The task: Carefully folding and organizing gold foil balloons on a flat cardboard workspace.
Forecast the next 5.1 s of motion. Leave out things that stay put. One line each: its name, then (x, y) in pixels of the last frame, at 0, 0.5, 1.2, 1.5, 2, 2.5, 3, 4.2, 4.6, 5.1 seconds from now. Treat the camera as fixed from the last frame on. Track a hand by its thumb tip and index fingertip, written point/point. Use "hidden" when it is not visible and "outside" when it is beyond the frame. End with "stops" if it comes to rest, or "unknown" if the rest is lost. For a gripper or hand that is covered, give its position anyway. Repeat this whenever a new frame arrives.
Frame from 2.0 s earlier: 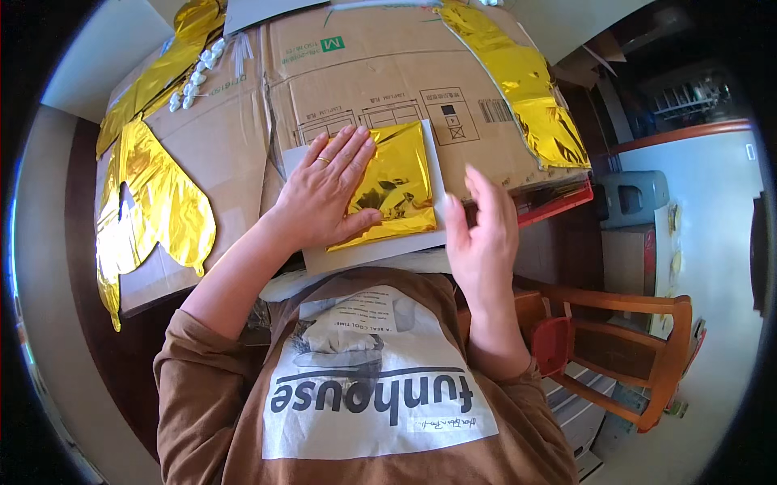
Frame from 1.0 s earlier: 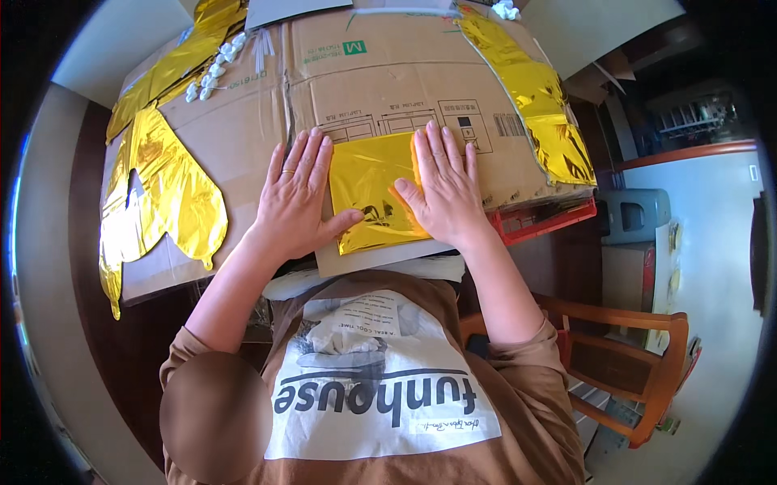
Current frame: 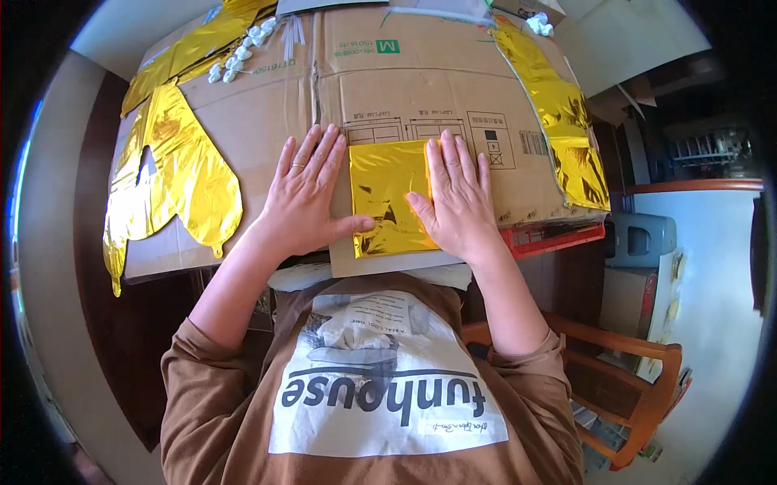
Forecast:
folded gold foil balloon: (392, 198) (397, 196) (409, 193) (406, 189) (408, 191) (411, 190) (411, 193) (408, 196) (406, 190) (403, 186)
white cardboard backing sheet: (390, 206) (390, 206) (390, 206) (398, 204) (453, 262) (541, 89) (403, 178) (402, 194) stops
left hand: (369, 218)/(341, 134) (407, 209)/(385, 141) (424, 216)/(401, 148) (421, 213)/(400, 146) (422, 212)/(400, 145) (423, 211)/(403, 142) (425, 213)/(405, 145) (413, 174)/(418, 130) (411, 171)/(420, 128) (365, 129)/(371, 101)
right hand: (411, 194)/(438, 140) (408, 191)/(435, 139) (477, 238)/(477, 244) (458, 244)/(446, 249) (509, 296)/(499, 301) (569, 153)/(561, 146) (478, 214)/(495, 222) (466, 211)/(475, 192) (464, 190)/(467, 174) (456, 185)/(459, 164)

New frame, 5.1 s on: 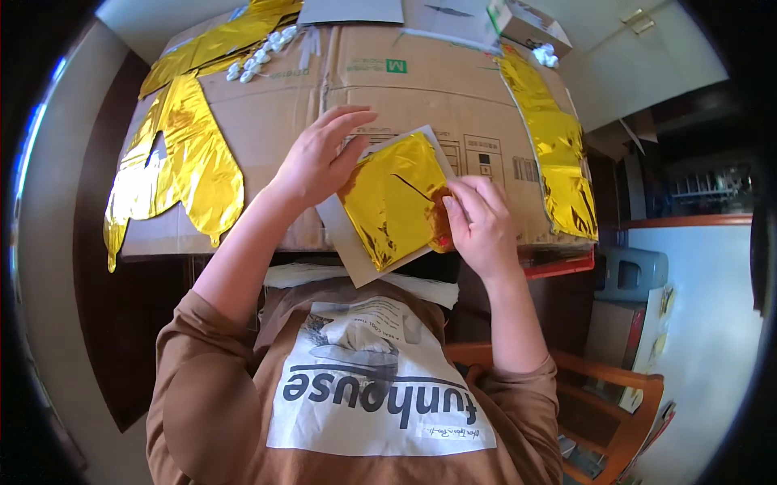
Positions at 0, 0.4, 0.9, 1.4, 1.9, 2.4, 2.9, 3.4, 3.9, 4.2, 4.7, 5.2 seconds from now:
folded gold foil balloon: (395, 200) (392, 205) (403, 188) stops
white cardboard backing sheet: (388, 204) (389, 206) (399, 189) stops
left hand: (364, 143)/(373, 118) (326, 210)/(330, 170) (358, 151)/(367, 116) (416, 191)/(397, 135) stops
right hand: (445, 204)/(449, 184) (385, 202)/(386, 152) (399, 181)/(423, 141) (487, 177)/(489, 159) (468, 153)/(466, 144) (470, 179)/(472, 176) (449, 231)/(450, 234) (454, 171)/(453, 179) (452, 174)/(452, 183) (448, 182)/(448, 192) (445, 220)/(448, 226) (454, 219)/(459, 217)

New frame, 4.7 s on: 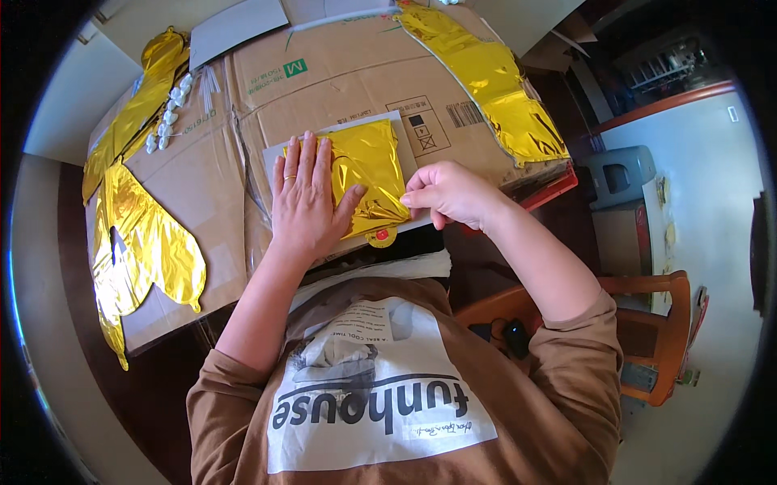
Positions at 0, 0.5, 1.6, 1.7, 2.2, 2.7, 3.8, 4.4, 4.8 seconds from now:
right hand: (400, 198)/(406, 203) (409, 193)/(414, 189) (385, 133)/(387, 124) (389, 140)/(395, 134) (389, 146)/(397, 144) (394, 144)/(396, 142) (378, 131)/(381, 124) (377, 128)/(384, 123) (382, 126)/(389, 126)

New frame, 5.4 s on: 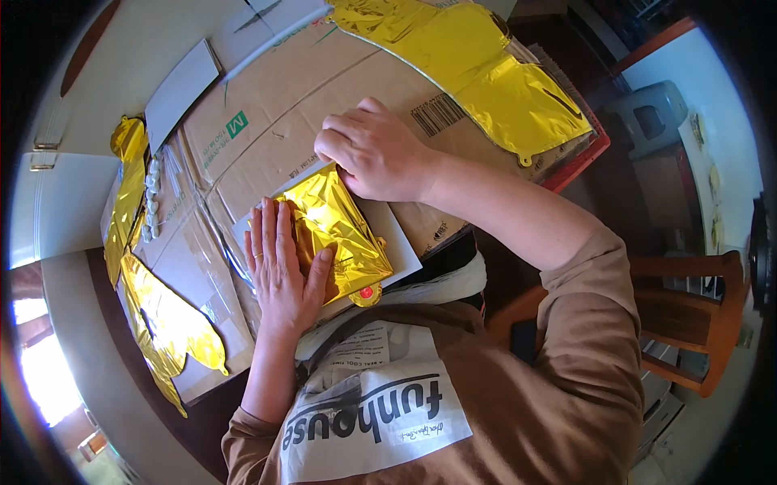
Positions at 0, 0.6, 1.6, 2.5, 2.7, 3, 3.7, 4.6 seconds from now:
right hand: (337, 167)/(331, 155) (341, 166)/(347, 163) (348, 160)/(343, 156) (357, 165)/(364, 162) (358, 167)/(366, 165) (371, 174)/(367, 161) (361, 240)/(350, 162) (336, 236)/(335, 164)

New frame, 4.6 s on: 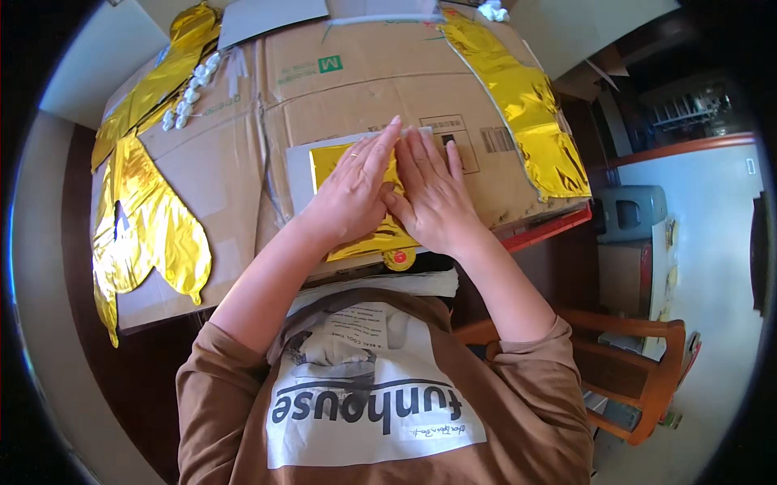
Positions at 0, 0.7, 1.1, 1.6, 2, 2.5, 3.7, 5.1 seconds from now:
folded gold foil balloon: (370, 199) (366, 197) (363, 199) (368, 198) (372, 197) (367, 196) (355, 205) (369, 173)
small white ribbon bundle: hidden hidden hidden hidden hidden hidden (186, 115) (410, 179)
left hand: (379, 181)/(394, 120) (353, 201)/(330, 142) (339, 197)/(317, 138) unknown

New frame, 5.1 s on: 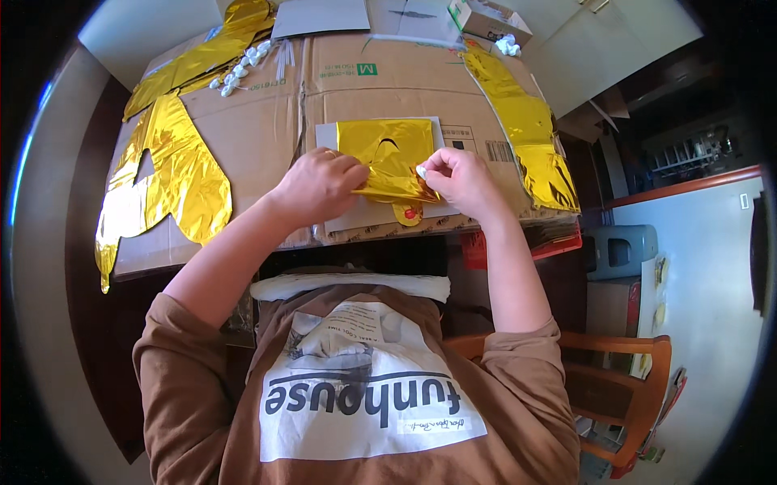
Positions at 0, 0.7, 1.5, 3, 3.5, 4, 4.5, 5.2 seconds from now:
folded gold foil balloon: (387, 161) (388, 147) (387, 150) (381, 129) (389, 121) (383, 126) (384, 129) (383, 139)
small white ribbon bundle: (421, 171) (366, 161) (366, 161) hidden hidden hidden hidden hidden
left hand: (348, 191)/(360, 173) (352, 158)/(356, 147) (353, 161)/(355, 148) (354, 151)/(351, 141) (353, 131)/(350, 120) (346, 153)/(354, 138) (343, 160)/(356, 140) (350, 164)/(356, 151)
right hand: (423, 171)/(431, 173) (416, 195)/(415, 177) (416, 209)/(418, 196) (386, 181)/(377, 157) (381, 172)/(374, 147) (380, 174)/(377, 149) (393, 178)/(386, 158) (412, 123)/(413, 105)

